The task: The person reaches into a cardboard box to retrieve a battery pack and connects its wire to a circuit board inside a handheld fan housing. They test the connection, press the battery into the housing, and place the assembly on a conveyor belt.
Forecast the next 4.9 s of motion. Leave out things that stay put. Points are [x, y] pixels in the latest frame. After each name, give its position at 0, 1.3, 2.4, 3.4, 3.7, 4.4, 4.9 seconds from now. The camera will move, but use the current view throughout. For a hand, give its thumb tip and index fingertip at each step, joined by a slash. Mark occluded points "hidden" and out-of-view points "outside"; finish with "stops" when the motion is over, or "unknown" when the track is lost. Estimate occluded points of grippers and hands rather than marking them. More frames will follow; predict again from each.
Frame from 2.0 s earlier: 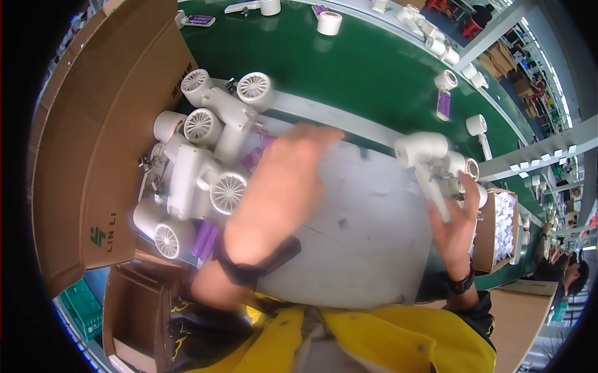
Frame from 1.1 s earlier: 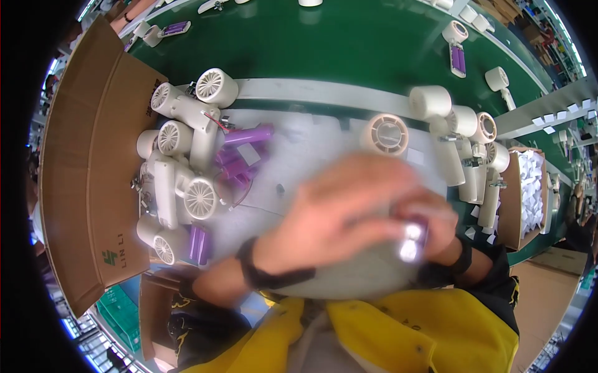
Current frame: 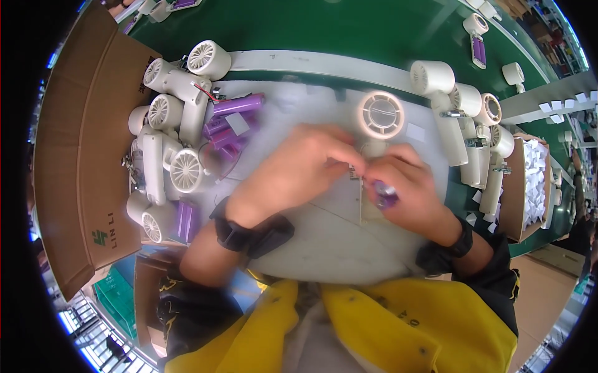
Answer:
purple battery pack with wires: [385, 194] hidden hidden [410, 182] [409, 180] [418, 185] [412, 189]
left hand: [339, 171]/[356, 163] [363, 183]/[366, 172] [351, 182]/[376, 157] [362, 174]/[382, 159] [361, 176]/[379, 163] [363, 177]/[381, 150] [360, 183]/[379, 154]
right hand: [370, 183]/[371, 178] [377, 192]/[385, 176] [376, 189]/[380, 179] [383, 180]/[389, 150] [382, 181]/[386, 154] [391, 175]/[396, 161] [388, 176]/[389, 164]

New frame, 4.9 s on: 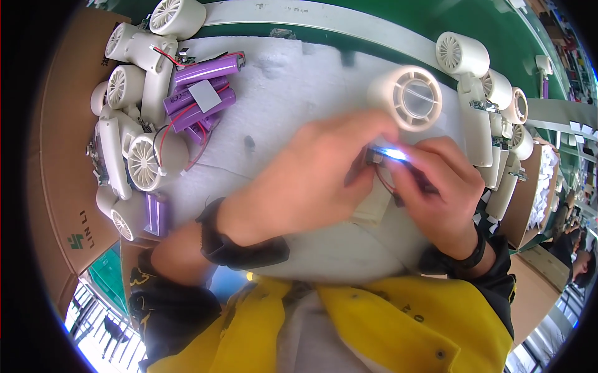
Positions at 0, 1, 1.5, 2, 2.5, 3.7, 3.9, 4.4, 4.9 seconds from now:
white handheld fan housing: [392, 138] [393, 140] [375, 116] [376, 119] [377, 118] [375, 116] [372, 107] stops
purple battery pack with wires: [420, 185] [409, 195] [410, 164] [406, 167] [407, 166] [410, 193] [413, 196] [428, 196] [384, 185]
left hand: [361, 171]/[388, 141] [367, 163]/[395, 157] [347, 146]/[387, 132] [343, 151]/[385, 137] [345, 151]/[386, 136] [347, 146]/[384, 127] [349, 143]/[384, 121] [354, 145]/[379, 118] [357, 141]/[382, 115]
right hand: [394, 164]/[398, 152] [386, 186]/[401, 160] [422, 183]/[429, 166] [423, 180]/[425, 170] [425, 183]/[427, 176] [409, 207]/[399, 171] [409, 211]/[392, 156] [433, 260]/[403, 156] [386, 222]/[384, 153]

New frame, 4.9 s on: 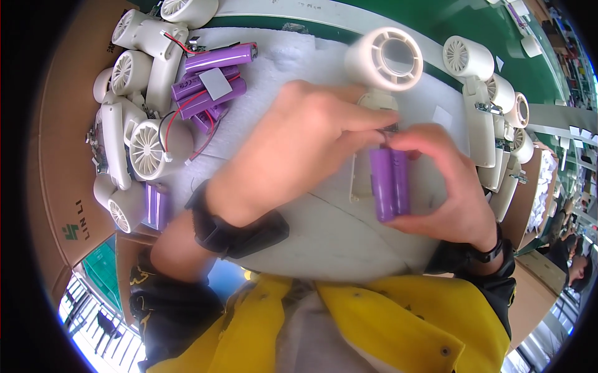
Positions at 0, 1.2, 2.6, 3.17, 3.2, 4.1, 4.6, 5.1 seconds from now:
white handheld fan housing: [378, 104] [380, 101] [386, 109] [393, 120] [392, 118] outside stops
purple battery pack with wires: [390, 183] [374, 166] [372, 168] [379, 176] [378, 177] outside stops
white handheld fan housing: [476, 96] [476, 96] [476, 96] [476, 96] [476, 96] [446, 93] [411, 129] [409, 141]
purple battery pack with wires: [220, 58] [220, 58] [220, 58] [220, 58] [220, 58] [334, 109] [421, 166] [472, 153]
left hand: [364, 138]/[390, 113] [360, 129]/[396, 110] [370, 170]/[402, 121] [378, 168]/[400, 128] [377, 168]/[399, 130] [276, 80]/[304, 51] [392, 175]/[414, 129] [377, 178]/[395, 131]
right hand: [390, 221]/[391, 150] [372, 194]/[392, 182] [375, 154]/[396, 136] [381, 177]/[389, 148] [382, 185]/[390, 152] [456, 139]/[457, 94] [412, 183]/[409, 158] [482, 118]/[461, 100]

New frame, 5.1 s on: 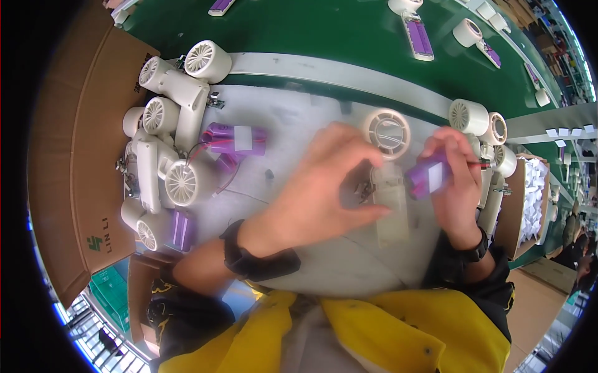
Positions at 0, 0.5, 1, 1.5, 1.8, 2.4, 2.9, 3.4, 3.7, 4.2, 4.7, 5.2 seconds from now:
purple battery pack with wires: [432, 175] [412, 200] [404, 199] hidden hidden hidden hidden hidden hidden hidden [411, 190] [407, 191]
left hand: [369, 206]/[380, 165] [357, 198]/[376, 172] [357, 200]/[374, 180] [348, 188]/[363, 181] [360, 198]/[373, 191] [374, 200]/[375, 192] [360, 202]/[374, 184] [359, 197]/[372, 174] [357, 196]/[371, 176] [363, 192]/[382, 170] [359, 187]/[377, 165] [358, 182]/[379, 168]
right hand: [457, 143]/[438, 130] [382, 195]/[386, 171] [374, 195]/[381, 185] [376, 197]/[381, 191] [382, 195]/[384, 169] [384, 195]/[388, 184] [382, 198]/[381, 189] [382, 199]/[381, 190] [382, 198]/[380, 190] [377, 186]/[384, 174] [381, 187]/[387, 160] [381, 180]/[385, 159]

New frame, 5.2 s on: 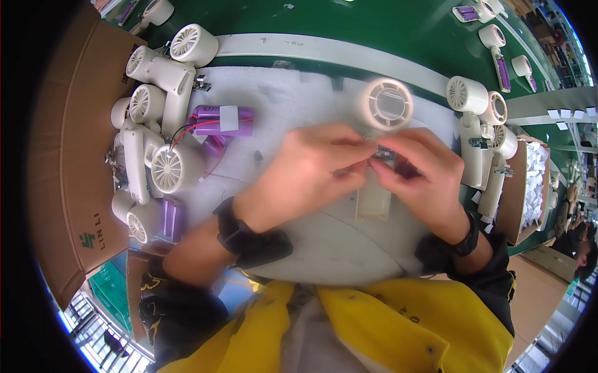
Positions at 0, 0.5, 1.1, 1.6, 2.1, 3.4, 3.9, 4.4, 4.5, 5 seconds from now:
white handheld fan housing: [380, 140] [383, 140] [384, 141] [385, 142] [382, 144] [365, 136] [363, 135] [361, 134] [362, 133] [354, 127]
purple battery pack with wires: [406, 170] [406, 188] hidden hidden hidden [395, 176] [395, 175] [399, 174] [407, 175] [382, 178]
left hand: [353, 163]/[374, 147] [367, 175]/[381, 139] [369, 176]/[379, 142] [370, 177]/[376, 147] [364, 163]/[370, 149] [340, 165]/[370, 152] [337, 164]/[366, 151] [336, 161]/[364, 149] [335, 160]/[363, 148] [331, 155]/[359, 142]
right hand: [377, 161]/[381, 138] [387, 159]/[387, 138] [395, 164]/[392, 150] [392, 170]/[391, 152] [388, 165]/[389, 148] [410, 196]/[412, 187] [413, 194]/[414, 185] [424, 185]/[421, 175] [432, 180]/[431, 169] [399, 194]/[408, 183]

